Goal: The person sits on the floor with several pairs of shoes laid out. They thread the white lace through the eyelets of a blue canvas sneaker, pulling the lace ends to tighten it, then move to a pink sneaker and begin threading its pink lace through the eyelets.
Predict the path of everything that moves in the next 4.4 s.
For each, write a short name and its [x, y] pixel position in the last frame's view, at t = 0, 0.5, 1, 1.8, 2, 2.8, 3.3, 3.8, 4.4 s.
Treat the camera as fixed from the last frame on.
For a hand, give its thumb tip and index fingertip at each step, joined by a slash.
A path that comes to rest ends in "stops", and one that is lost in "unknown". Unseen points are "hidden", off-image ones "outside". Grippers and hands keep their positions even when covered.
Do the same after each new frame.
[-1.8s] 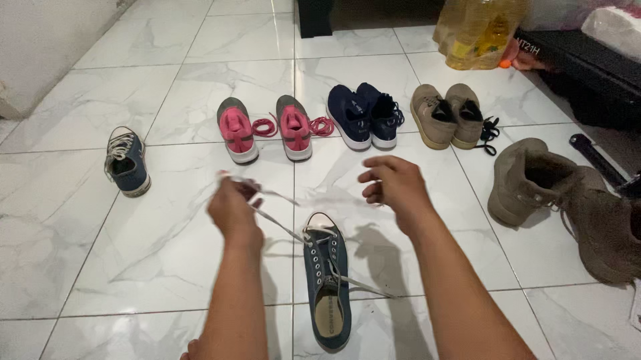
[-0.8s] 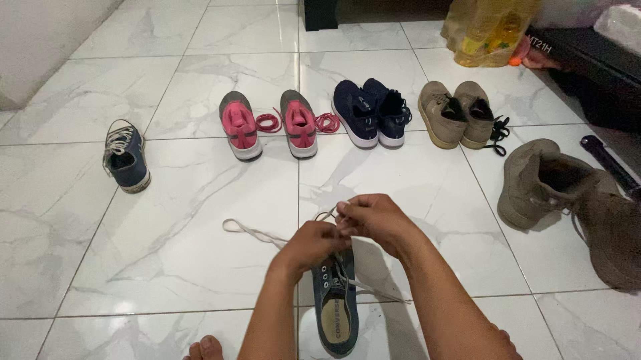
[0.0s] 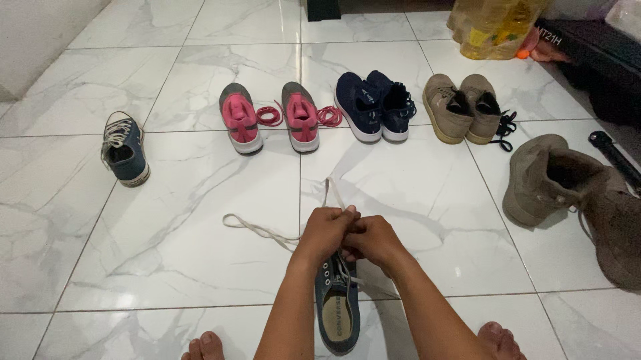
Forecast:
white shoelace: [316, 235] [329, 228] [330, 228] [332, 237] [325, 235] [318, 240] [317, 242] [316, 235] [314, 231]
left hand: [354, 207]/[358, 218] [331, 248]/[341, 237] [332, 244]/[330, 240] [328, 241]/[324, 237] [322, 240]/[318, 238] [312, 258]/[312, 262] [315, 247]/[314, 254] [308, 236]/[306, 237] [318, 247]/[319, 241]
right hand: [345, 240]/[342, 241] [349, 240]/[346, 233] [348, 241]/[347, 234] [344, 244]/[354, 215] [334, 247]/[333, 233] [333, 253]/[335, 256] [325, 252]/[327, 254] [327, 244]/[329, 235] [317, 218]/[319, 222]

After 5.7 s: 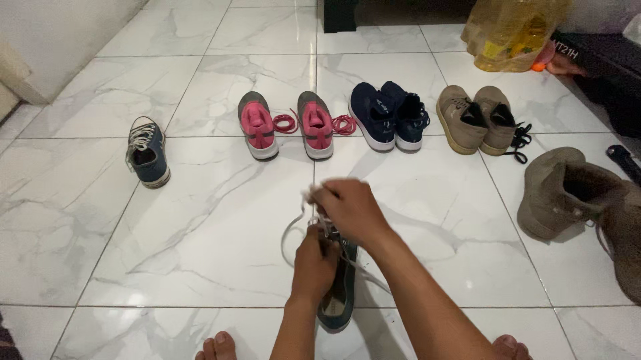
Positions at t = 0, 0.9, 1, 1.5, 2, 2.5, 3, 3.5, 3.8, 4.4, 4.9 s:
blue canvas sneaker: [340, 275] [341, 270] [340, 270] [342, 271] [340, 272] [339, 273] [351, 286] [350, 271] [357, 276] [351, 273] [345, 276]
white shoelace: [320, 220] [350, 199] [353, 218] [359, 253] [349, 250] [344, 241] [358, 264] [360, 254] [356, 251] [369, 238] [348, 262]
left hand: [333, 245]/[327, 234] [317, 234]/[308, 216] [319, 232]/[309, 215] [332, 230]/[328, 223] [330, 230]/[327, 220] [332, 231]/[328, 222] [347, 265]/[343, 230] [346, 253]/[323, 218] [350, 249]/[334, 222] [343, 245]/[325, 228] [347, 261]/[328, 236]
right hand: [315, 191]/[314, 203] [370, 104]/[354, 139] [355, 138]/[350, 165] [384, 271]/[402, 271] [360, 261]/[363, 262] [347, 252]/[354, 256] [351, 231]/[351, 244] [353, 218]/[355, 229] [339, 227]/[345, 237] [364, 212]/[373, 232] [350, 271]/[362, 267]

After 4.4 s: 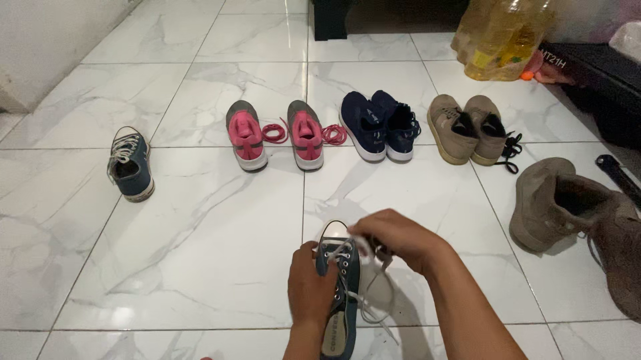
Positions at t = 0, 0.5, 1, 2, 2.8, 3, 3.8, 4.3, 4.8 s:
white shoelace: [359, 255] [338, 277] [338, 284] [345, 274] [390, 266] [363, 262] [333, 231] [346, 246] [347, 245]
left hand: [333, 260]/[315, 242] [338, 276]/[318, 249] [336, 305]/[323, 254] [333, 265]/[333, 253] [340, 223]/[341, 261] [341, 240]/[345, 258] [247, 209]/[258, 204] [344, 241]/[309, 206] [337, 256]/[325, 216]
right hand: [354, 227]/[363, 248] [341, 287]/[353, 283] [358, 312]/[360, 302] [351, 279]/[366, 287] [376, 196]/[381, 209] [359, 221]/[358, 233] [440, 238]/[442, 257] [386, 250]/[382, 261] [361, 256]/[364, 250]

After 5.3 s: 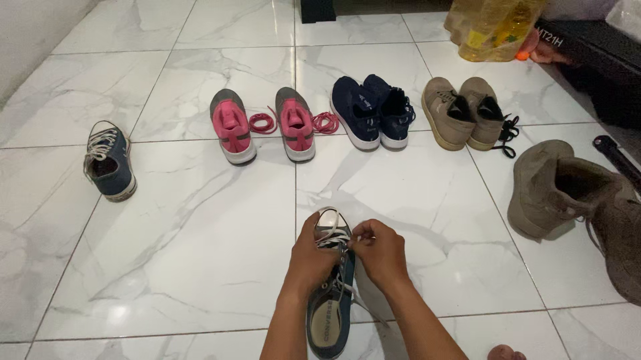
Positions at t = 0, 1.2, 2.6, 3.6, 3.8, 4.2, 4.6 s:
white shoelace: [335, 238] [338, 240] [323, 238] [324, 237] [324, 238] [320, 242] [236, 205]
left hand: [337, 255]/[318, 213] [338, 256]/[328, 220] [313, 253]/[312, 250] [310, 256]/[314, 252] [311, 252]/[314, 256] [303, 241]/[304, 244] [5, 112]/[60, 120]
right hand: [350, 244]/[354, 237] [347, 250]/[351, 239] [328, 254]/[329, 251] [330, 255]/[331, 254] [326, 256]/[326, 254] [326, 267]/[330, 248] [333, 270]/[330, 231]

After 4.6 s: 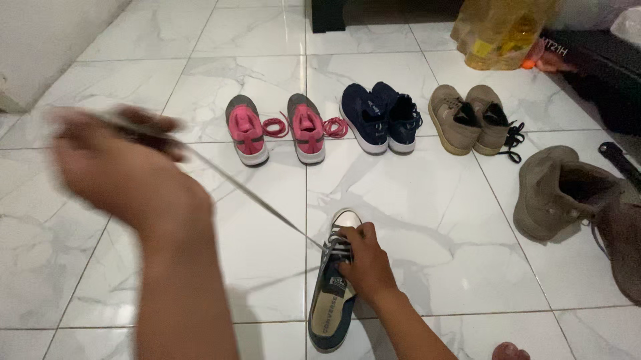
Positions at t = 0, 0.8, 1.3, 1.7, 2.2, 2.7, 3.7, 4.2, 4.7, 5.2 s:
white shoelace: [255, 198] [306, 183] [328, 218] [349, 197] [357, 151] [305, 236] [349, 222] [344, 227] [356, 232] [350, 232]
left hand: [63, 108]/[106, 117] [234, 64]/[260, 85] [323, 239]/[324, 222] [321, 270]/[320, 258] [332, 158]/[333, 172] [238, 159]/[248, 176] [327, 161]/[329, 174] [335, 154]/[340, 162] [364, 166]/[366, 178] [345, 195]/[336, 185]
right hand: [341, 268]/[339, 230] [295, 255]/[294, 247] [333, 164]/[324, 190] [392, 95]/[373, 125] [421, 120]/[408, 137] [421, 209]/[415, 209] [367, 259]/[375, 257] [354, 266]/[364, 250] [348, 251]/[358, 258] [354, 261]/[362, 255]

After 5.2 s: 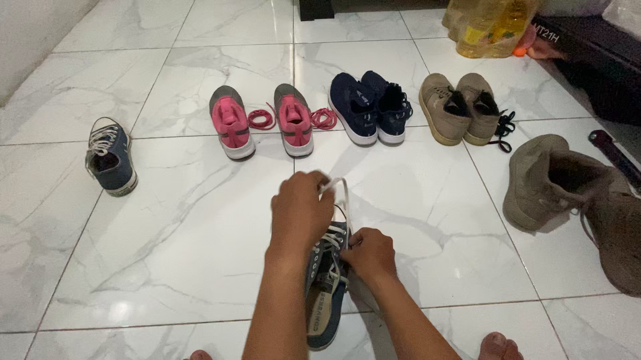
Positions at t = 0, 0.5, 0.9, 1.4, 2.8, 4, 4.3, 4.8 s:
white shoelace: [339, 226] [331, 231] [331, 233] [330, 235] [318, 233] [314, 242] stops
left hand: [331, 189]/[322, 179] [327, 255]/[327, 249] [328, 261]/[326, 252] [333, 264]/[331, 256] [313, 232]/[313, 232] [299, 271]/[308, 261] stops
right hand: [343, 255]/[352, 249] [351, 247]/[351, 250] [347, 247]/[348, 248] [348, 248]/[350, 250] [321, 242]/[326, 246] [318, 253]/[320, 247] stops

